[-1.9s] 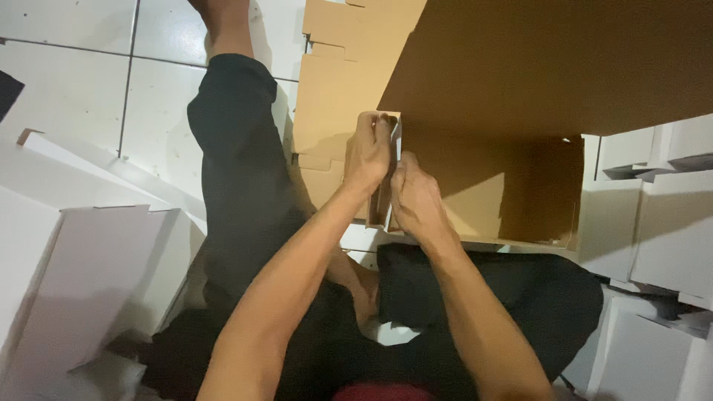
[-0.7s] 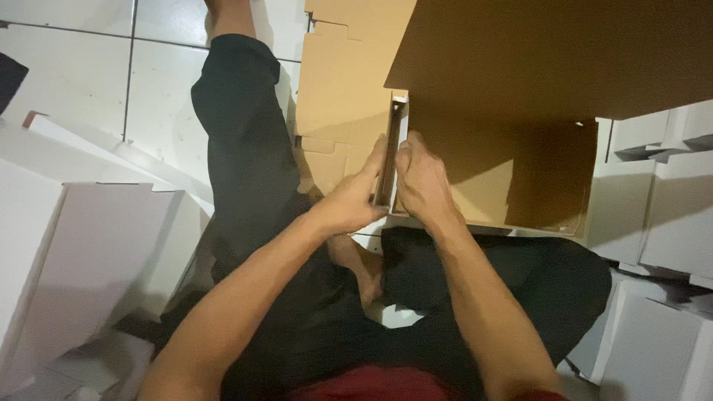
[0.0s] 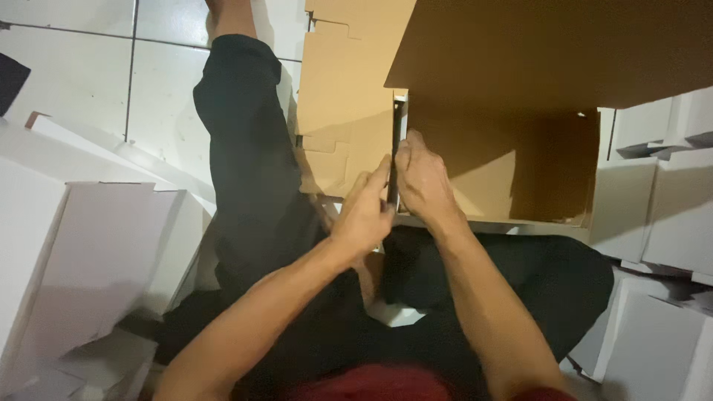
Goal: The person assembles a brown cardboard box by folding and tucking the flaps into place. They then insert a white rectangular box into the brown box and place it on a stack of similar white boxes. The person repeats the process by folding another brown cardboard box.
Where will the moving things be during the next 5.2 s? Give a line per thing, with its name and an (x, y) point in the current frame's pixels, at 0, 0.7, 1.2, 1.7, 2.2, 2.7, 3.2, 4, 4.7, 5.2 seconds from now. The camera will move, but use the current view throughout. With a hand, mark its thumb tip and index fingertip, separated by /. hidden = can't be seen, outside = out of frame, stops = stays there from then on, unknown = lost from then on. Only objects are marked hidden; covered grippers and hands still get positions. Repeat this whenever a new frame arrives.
white folding box with brown interior: (498, 136) (503, 140) (501, 134) (471, 133) (451, 131) (449, 128) (447, 108) (458, 103) (457, 112) (466, 117)
left hand: (389, 212)/(388, 163) (396, 222)/(387, 174) (411, 165)/(409, 108) (364, 170)/(371, 107) (362, 155)/(355, 110) (376, 147)/(353, 103) (363, 109)/(347, 77) (357, 64)/(350, 47) (362, 71)/(364, 48) (356, 86)/(365, 85)
right hand: (402, 149)/(401, 158) (410, 145)/(406, 157) (407, 164)/(407, 156) (417, 159)/(430, 182) (505, 205)/(525, 138) (523, 140)/(540, 123) (525, 129)/(541, 110) (587, 81)/(597, 83) (592, 101)/(607, 93) (580, 103)/(584, 126)

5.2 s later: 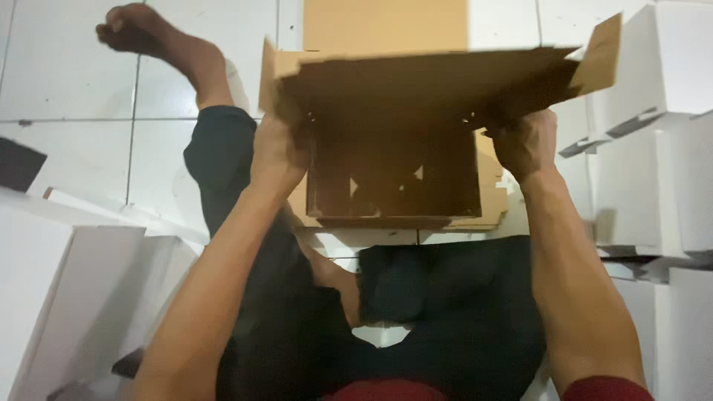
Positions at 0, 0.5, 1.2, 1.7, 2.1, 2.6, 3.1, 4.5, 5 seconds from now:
white folding box with brown interior: (394, 143) (396, 158) (399, 135) (395, 143) (401, 173) (393, 189) (392, 189) (387, 171) (391, 166)
left hand: (297, 130)/(306, 129) (311, 137)/(311, 140) (281, 122)/(283, 125) (294, 129)/(300, 125) (308, 155)/(303, 128) (304, 194)/(309, 158) (314, 184)/(308, 158) (319, 246)/(309, 201) (304, 239)/(299, 207)
right hand: (488, 119)/(496, 136) (486, 137)/(487, 121) (525, 115)/(533, 103) (496, 132)/(495, 128) (474, 160)/(477, 141) (493, 183)/(479, 163) (492, 225)/(484, 222) (461, 228)/(464, 241) (462, 225)/(463, 236)

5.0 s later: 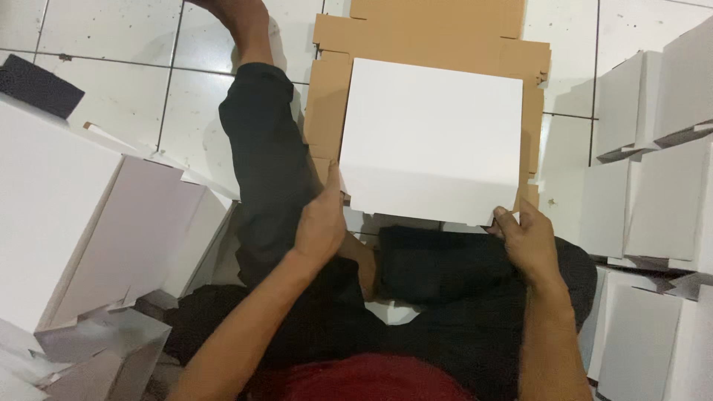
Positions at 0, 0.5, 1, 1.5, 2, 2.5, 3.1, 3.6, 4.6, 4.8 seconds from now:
white folding box with brown interior: (432, 143) (431, 144) (431, 139) (429, 134) (425, 129) (427, 130) (430, 117) (429, 109) (426, 150) (426, 149)
left hand: (335, 205)/(334, 172) (335, 193)/(333, 167) (345, 196)/(336, 170) (343, 180)/(346, 165) (348, 160)/(356, 138) (345, 159)/(361, 142) (344, 171)/(365, 139) (354, 149)/(360, 139) (348, 192)/(355, 157) (347, 187)/(361, 152)
right hand: (496, 213)/(494, 224) (503, 206)/(494, 215) (506, 220)/(508, 218) (479, 213)/(504, 189) (479, 188)/(517, 164) (506, 177)/(508, 151) (475, 183)/(508, 154) (488, 169)/(507, 155) (470, 214)/(498, 183) (479, 210)/(494, 175)

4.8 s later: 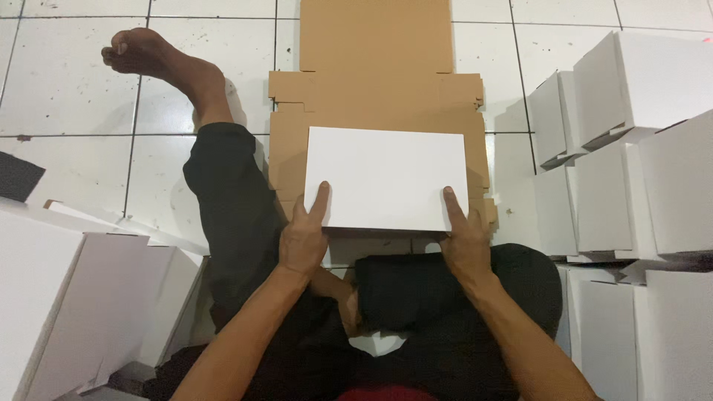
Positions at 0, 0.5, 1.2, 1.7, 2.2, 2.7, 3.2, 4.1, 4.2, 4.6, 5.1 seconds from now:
white folding box with brown interior: (385, 180) (386, 179) (388, 186) (397, 200) (386, 214) (390, 183) (385, 173) (382, 187) (385, 189) (386, 204) (385, 222)
left hand: (316, 225)/(325, 191) (314, 222)/(324, 191) (324, 232)/(317, 195) (350, 263)/(304, 216) (307, 230)/(310, 225) (326, 211)/(311, 198) (358, 234)/(333, 187) (332, 235)/(301, 198) (335, 236)/(299, 200) (328, 250)/(300, 212) (291, 294)/(276, 252)
right hand: (443, 230)/(450, 197) (420, 233)/(450, 194) (463, 225)/(460, 210) (465, 260)/(483, 237) (466, 289)/(478, 255) (466, 218)/(476, 199) (434, 219)/(469, 188) (447, 239)/(460, 215) (471, 234)/(465, 217) (466, 241)/(459, 210) (481, 247)/(476, 221)

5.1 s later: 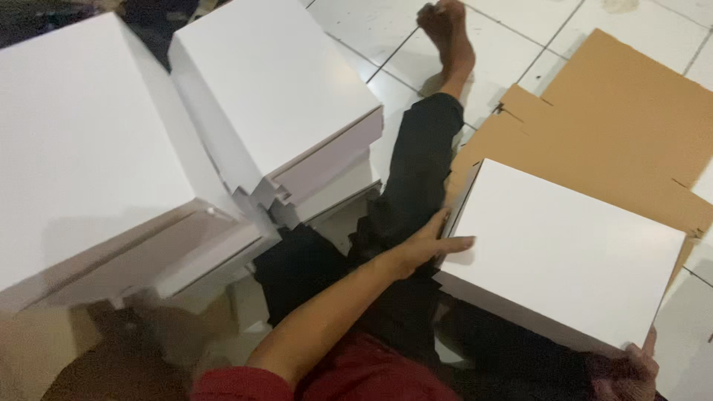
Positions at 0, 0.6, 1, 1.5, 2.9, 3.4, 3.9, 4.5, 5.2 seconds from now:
white folding box with brown interior: (560, 258) (542, 272) (511, 274) (363, 123) (486, 211) (510, 271) (642, 204) outside outside
left hand: (470, 245)/(448, 214) (448, 283)/(422, 229) (403, 227)/(421, 211) (392, 262)/(391, 274) unknown
right hand: (629, 354)/(641, 328) (624, 353)/(613, 324) (587, 347)/(583, 324) (484, 216)/(447, 205) (624, 337)/(606, 294) (706, 396)/(676, 341) outside/(688, 350) (704, 323)/(678, 313) (700, 321)/(682, 309)

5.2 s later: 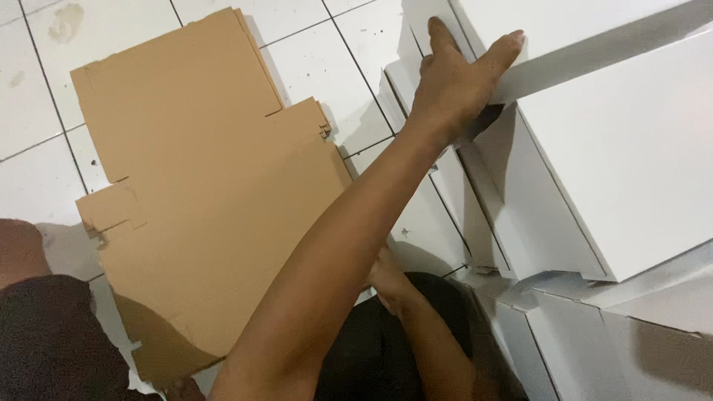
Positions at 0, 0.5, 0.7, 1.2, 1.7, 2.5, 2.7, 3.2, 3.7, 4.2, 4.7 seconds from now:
white folding box with brown interior: (568, 33) (576, 29) (567, 35) (580, 37) (414, 110) stops
left hand: (518, 38)/(429, 27) outside outside outside (277, 175)/(250, 149) (156, 346)/(128, 339) (135, 355)/(112, 343) (175, 354)/(142, 340) (242, 370)/(204, 339) (250, 357)/(219, 331) (249, 324)/(218, 307)
right hand: (346, 256)/(351, 228) (350, 245)/(341, 250) (346, 245)/(339, 249) (345, 249)/(340, 251) (337, 248)/(339, 243) (363, 261)/(376, 240) (363, 262)/(376, 243) (369, 248)/(397, 233) (303, 341)/(307, 290) (295, 329)/(308, 282) (286, 304)/(312, 265)

